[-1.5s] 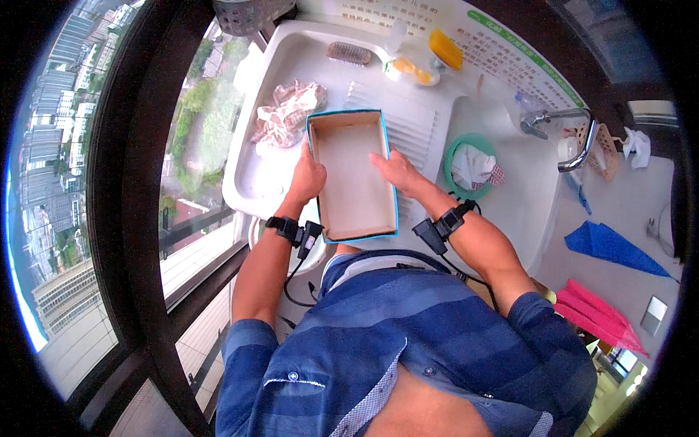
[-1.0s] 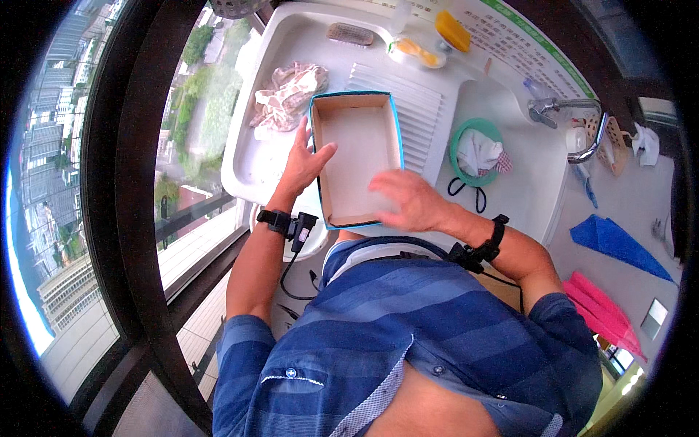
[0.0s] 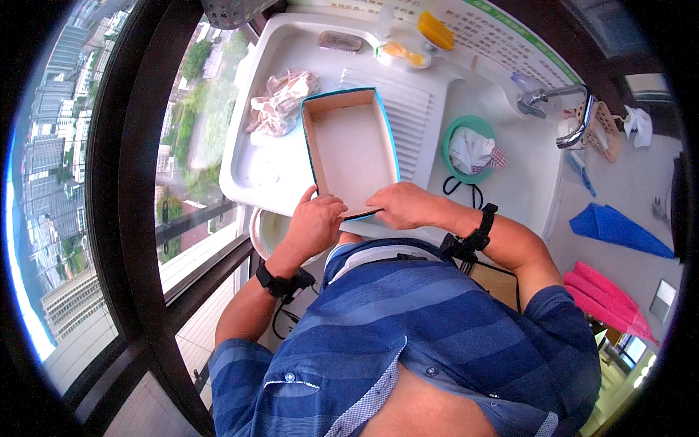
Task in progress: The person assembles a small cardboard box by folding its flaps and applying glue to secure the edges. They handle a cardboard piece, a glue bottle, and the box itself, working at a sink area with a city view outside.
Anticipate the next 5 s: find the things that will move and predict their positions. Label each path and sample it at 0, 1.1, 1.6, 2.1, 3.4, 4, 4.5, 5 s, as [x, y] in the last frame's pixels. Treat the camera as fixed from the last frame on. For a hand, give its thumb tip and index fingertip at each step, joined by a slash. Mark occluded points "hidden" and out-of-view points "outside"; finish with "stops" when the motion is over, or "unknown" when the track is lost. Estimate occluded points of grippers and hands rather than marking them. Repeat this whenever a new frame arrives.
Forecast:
left hand: [339, 221]/[343, 211] [349, 222]/[348, 216] [351, 225]/[353, 219] [354, 229]/[352, 218] [315, 132]/[315, 128] [312, 139]/[316, 138] stops
right hand: [381, 216]/[376, 207] [377, 215]/[377, 214] [371, 221]/[375, 217] [373, 220]/[375, 216] [339, 178]/[335, 160] [322, 182]/[310, 159] stops

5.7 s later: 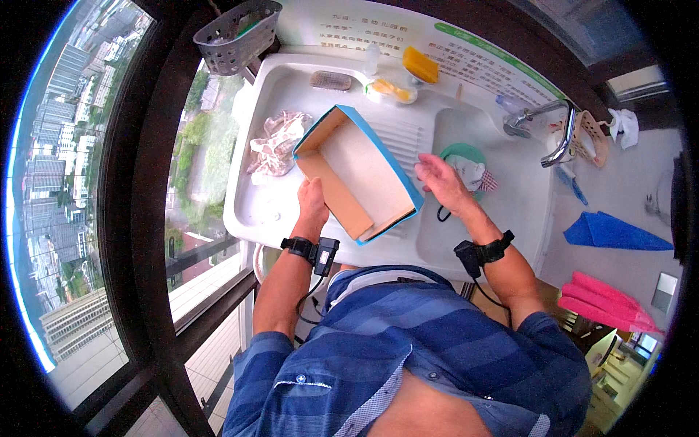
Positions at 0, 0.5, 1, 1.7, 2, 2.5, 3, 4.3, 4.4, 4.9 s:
blue-edged cardboard box: [356, 174] [371, 179] [353, 174] [349, 174] [350, 172] [351, 174] [352, 172] stops
left hand: [322, 178]/[325, 169] [326, 180]/[303, 162] [337, 209]/[340, 211] [345, 214]/[348, 211] [342, 212]/[345, 211] [346, 212]/[349, 211] [347, 211]/[349, 209] [328, 210]/[330, 209] stops
right hand: [418, 169]/[420, 158] [421, 181]/[431, 167] [361, 223]/[358, 219] [370, 214]/[369, 214] [370, 213]/[370, 213] [375, 214]/[375, 212] [377, 212]/[376, 210] [367, 209]/[368, 208] [381, 211]/[381, 209] [385, 212]/[386, 210]

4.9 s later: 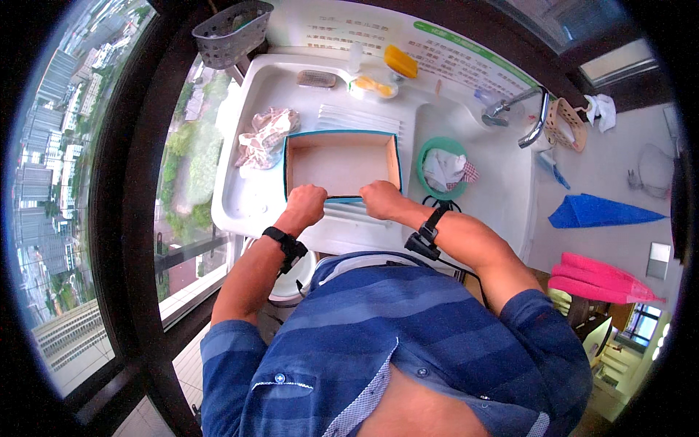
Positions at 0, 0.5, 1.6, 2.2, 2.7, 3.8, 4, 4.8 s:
left hand: [314, 205]/[317, 203] [314, 207]/[316, 205] [314, 208]/[316, 207] [314, 207]/[316, 205] [313, 207]/[316, 205] [393, 172]/[398, 173] [397, 177]/[397, 175] [396, 159]/[389, 153]
right hand: [370, 203]/[371, 202] [391, 165]/[405, 173] [389, 149]/[396, 151] [396, 167]/[403, 171] [395, 182]/[401, 186] [392, 154]/[389, 149] [390, 157]/[386, 153] [400, 156]/[392, 149]

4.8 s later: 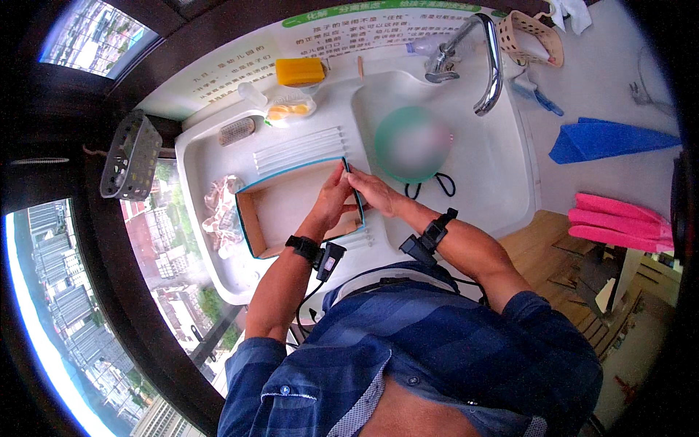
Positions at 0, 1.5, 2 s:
left hand: [349, 175]/[343, 164] [349, 174]/[354, 170] [322, 190]/[324, 185]
right hand: [349, 175]/[341, 164] [354, 171]/[356, 170] [362, 81]/[370, 104]

